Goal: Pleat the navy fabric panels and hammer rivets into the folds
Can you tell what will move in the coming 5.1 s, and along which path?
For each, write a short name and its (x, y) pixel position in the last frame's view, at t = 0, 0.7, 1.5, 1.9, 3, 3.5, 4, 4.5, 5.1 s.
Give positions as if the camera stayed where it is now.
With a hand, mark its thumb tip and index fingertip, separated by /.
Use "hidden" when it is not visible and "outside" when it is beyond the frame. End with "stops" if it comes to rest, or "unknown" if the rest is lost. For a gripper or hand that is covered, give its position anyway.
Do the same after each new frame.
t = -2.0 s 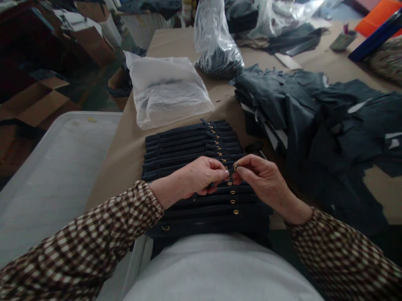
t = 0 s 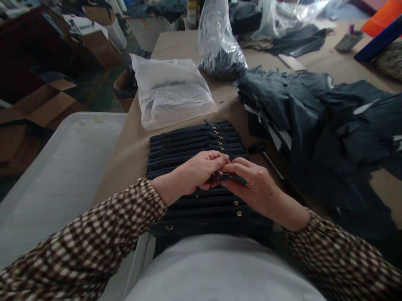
left hand: (232, 157)/(228, 168) (231, 173)/(230, 177) (232, 188)/(229, 195) (230, 189)/(225, 195) (238, 159)/(237, 180) (235, 195)/(230, 203) (233, 201)/(225, 205) (235, 186)/(229, 192) (232, 160)/(231, 178)
right hand: (224, 180)/(221, 175) (232, 172)/(232, 170) (243, 191)/(238, 194) (242, 192)/(239, 194) (223, 182)/(220, 184) (241, 198)/(240, 198) (243, 203)/(237, 205) (239, 194)/(235, 195) (230, 175)/(229, 179)

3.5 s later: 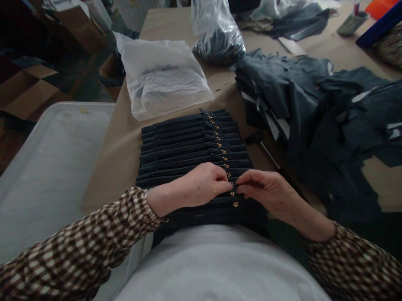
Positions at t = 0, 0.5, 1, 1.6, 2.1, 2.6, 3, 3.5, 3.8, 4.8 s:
left hand: (231, 185)/(226, 194) (230, 192)/(222, 196) (232, 176)/(226, 183) (228, 149)/(228, 169) (243, 178)/(231, 198) (238, 200)/(234, 207) (233, 203)/(228, 209) (232, 200)/(225, 205) (231, 198)/(225, 204) (163, 73)/(161, 80)
right hand: (238, 188)/(236, 188) (239, 193)/(233, 196) (236, 184)/(231, 186) (227, 165)/(226, 169) (242, 189)/(236, 161) (245, 201)/(235, 192) (244, 205)/(237, 206) (242, 202)/(235, 204) (243, 200)/(238, 203) unknown

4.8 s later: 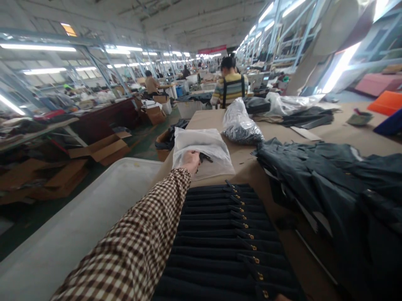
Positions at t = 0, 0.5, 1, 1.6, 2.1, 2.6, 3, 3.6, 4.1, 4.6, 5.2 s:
yellow-tipped mallet: (312, 253) (312, 253) (312, 253) (306, 216) (267, 207) (263, 204) (263, 206) (284, 221) (273, 239) (282, 242) (308, 251)
bunch of small dark pull tabs: (204, 157) (201, 163) (197, 169) stops

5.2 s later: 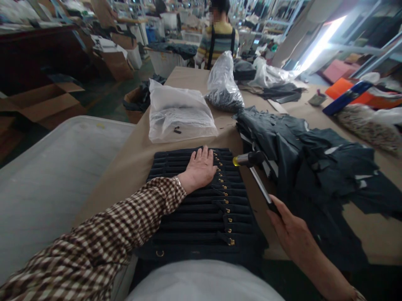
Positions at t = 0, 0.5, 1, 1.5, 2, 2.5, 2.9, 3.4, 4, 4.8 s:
stack of navy fabric panels: (196, 207) (196, 207) (196, 207) (196, 207) (196, 207) (194, 198) stops
yellow-tipped mallet: (261, 186) (251, 204) (250, 200) (274, 215) (253, 227) (257, 196) (249, 211) (246, 212) (273, 230) (277, 228)
left hand: (217, 167)/(212, 152) (223, 210)/(220, 189) (223, 211)/(219, 189) (222, 212)/(219, 189) (222, 211)/(219, 189) (217, 189)/(213, 171) (226, 218)/(222, 193) (224, 222)/(219, 193) stops
right hand: (271, 212)/(266, 196) (265, 228)/(259, 212) (265, 228)/(258, 209) (277, 244)/(272, 220) (273, 257)/(267, 235) (269, 226)/(263, 207) (265, 240)/(258, 219) (264, 239)/(260, 217) (285, 266)/(279, 235) (293, 263)/(285, 236)

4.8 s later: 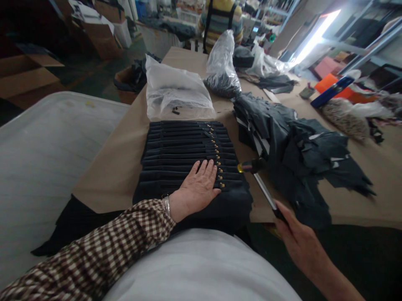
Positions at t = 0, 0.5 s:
yellow-tipped mallet: (265, 191) (250, 164)
left hand: (220, 189)/(217, 167) (197, 200)/(201, 187)
right hand: (275, 216)/(270, 199) (245, 183)/(239, 179)

